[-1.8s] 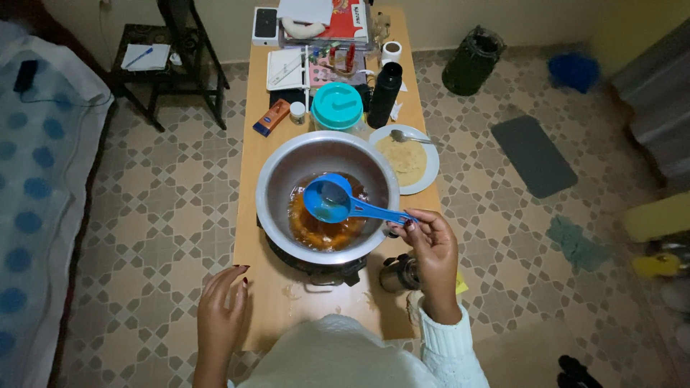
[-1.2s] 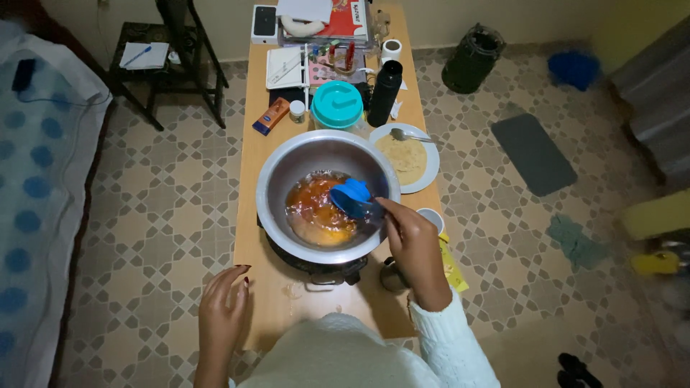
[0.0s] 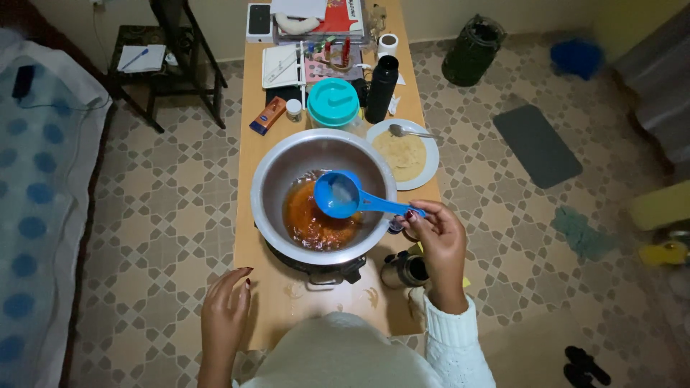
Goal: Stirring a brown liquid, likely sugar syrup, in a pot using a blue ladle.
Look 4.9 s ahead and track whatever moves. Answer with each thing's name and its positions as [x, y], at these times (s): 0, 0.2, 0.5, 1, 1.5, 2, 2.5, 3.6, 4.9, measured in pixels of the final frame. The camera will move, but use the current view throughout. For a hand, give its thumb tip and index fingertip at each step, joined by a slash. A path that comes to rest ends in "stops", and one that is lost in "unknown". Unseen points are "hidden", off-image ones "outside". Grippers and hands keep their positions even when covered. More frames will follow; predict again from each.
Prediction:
blue plastic strainer ladle: [350, 197] [347, 199] [349, 201] [347, 189] [348, 185] [334, 195] [331, 201] [324, 208] [329, 217]
left hand: [247, 285]/[247, 270] [246, 286]/[246, 273] [244, 288]/[243, 275] [246, 287]/[245, 273] [247, 284]/[247, 271] [245, 286]/[246, 273] [247, 285]/[247, 271] [250, 289]/[248, 272] [226, 294]/[226, 282]
right hand: [415, 216]/[412, 203] [398, 217]/[395, 206] [375, 213]/[371, 198] [416, 206]/[413, 197] [409, 212]/[402, 204] [366, 229]/[355, 215] [384, 230]/[376, 216] [377, 260]/[372, 250] [349, 236]/[346, 223]

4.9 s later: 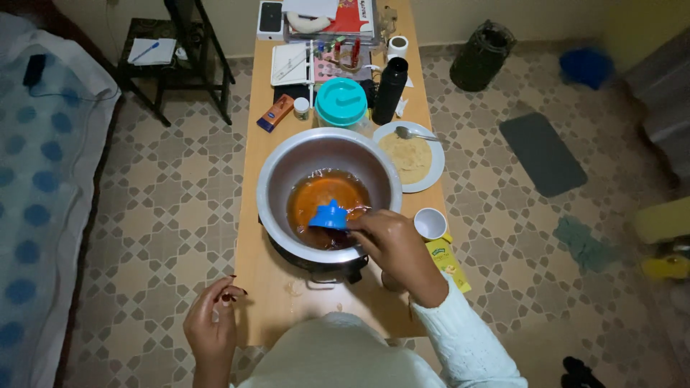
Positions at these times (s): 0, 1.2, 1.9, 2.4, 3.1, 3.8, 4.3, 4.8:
blue plastic strainer ladle: [333, 218] [344, 212] [343, 179] [336, 218] [332, 181] [324, 209] [333, 186] [324, 225]
right hand: [353, 237]/[350, 224] [367, 216]/[365, 205] [365, 209]/[362, 209] [347, 221]/[347, 214] [356, 207]/[352, 200] [365, 216]/[364, 206] [350, 207]/[353, 201] [370, 221]/[369, 217]

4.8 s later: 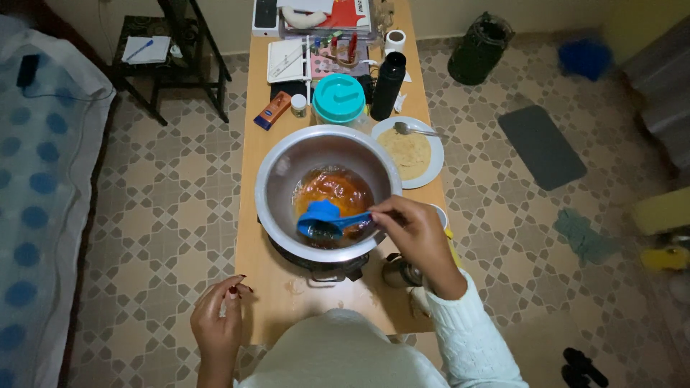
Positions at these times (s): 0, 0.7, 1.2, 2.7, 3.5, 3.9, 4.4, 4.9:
blue plastic strainer ladle: [328, 221] [342, 189] [351, 194] [356, 193] [353, 205] [336, 187] [348, 190] [356, 184]
right hand: [374, 216]/[373, 212] [418, 203]/[415, 199] [403, 199]/[399, 185] [397, 208]/[394, 195] [387, 205]/[386, 194] [392, 213]/[383, 201] [422, 204]/[418, 193] [388, 196]/[386, 180]

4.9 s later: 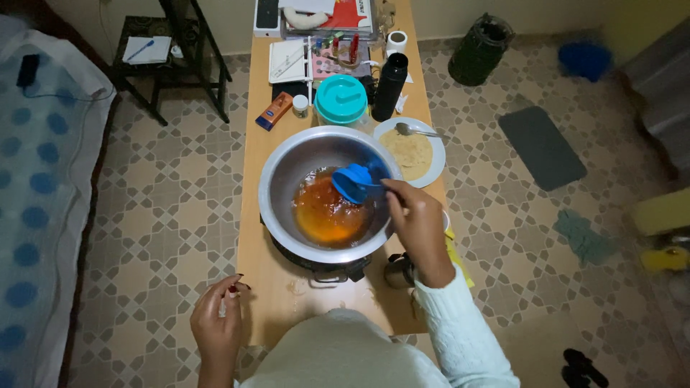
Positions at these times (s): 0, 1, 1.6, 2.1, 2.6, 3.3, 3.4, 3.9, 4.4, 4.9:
blue plastic strainer ladle: [356, 183] [322, 184] [353, 198] [323, 192] [332, 194] [313, 192] [312, 185] [356, 200] [318, 187] [332, 192]
left hand: [231, 288]/[234, 277] [239, 284]/[244, 275] stops
right hand: [388, 195]/[386, 179] [359, 218]/[347, 196] [352, 218]/[347, 208] [351, 192]/[345, 180] [351, 219]/[348, 211] [349, 231]/[338, 218] [346, 228]/[333, 216] [354, 227]/[357, 222] [354, 199]/[355, 190] [354, 211]/[355, 202]

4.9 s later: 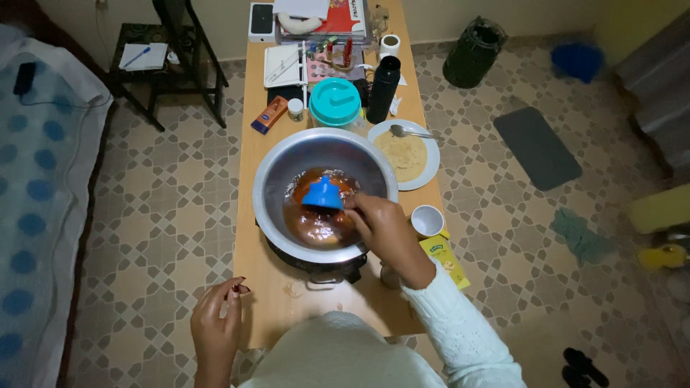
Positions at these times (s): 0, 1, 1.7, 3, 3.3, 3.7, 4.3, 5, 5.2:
blue plastic strainer ladle: [325, 196] [330, 216] [328, 199] [337, 215] [334, 174] [349, 183] [325, 223] [331, 192] [336, 189]
left hand: [235, 289]/[240, 280] [228, 289]/[229, 270] [244, 294]/[214, 251] [245, 282]/[208, 251] [251, 287]/[214, 252] [252, 288]/[218, 253] [256, 291]/[223, 256] stops
right hand: [347, 214]/[348, 205] [343, 223]/[344, 213] [347, 219]/[338, 205] [372, 228]/[364, 217] [372, 202]/[360, 187] [369, 202]/[370, 200] [361, 224]/[360, 223] [379, 230]/[369, 216] [384, 230]/[373, 216]

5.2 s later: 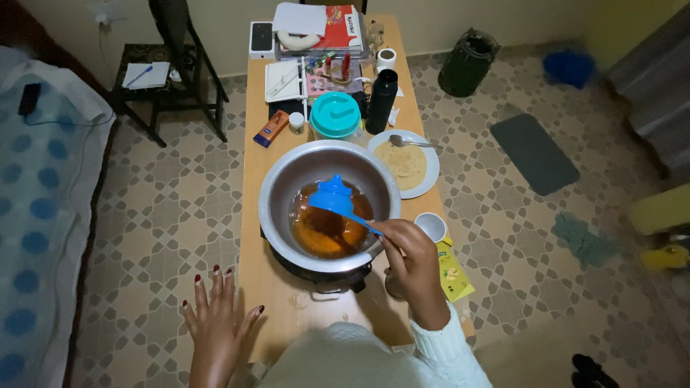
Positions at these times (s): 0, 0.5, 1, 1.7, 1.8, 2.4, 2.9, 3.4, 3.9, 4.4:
blue plastic strainer ladle: [336, 200] [342, 206] [349, 200] [334, 208] [342, 192] [322, 211] [336, 191] [359, 204] [328, 233] [330, 190]
right hand: [385, 239]/[374, 225] [385, 241]/[374, 226] [364, 213]/[361, 203] [371, 232]/[363, 218] [375, 225]/[366, 210] [342, 236]/[336, 223] [370, 228]/[361, 210] [366, 228]/[367, 221] [348, 239]/[349, 236] [356, 221]/[344, 204]

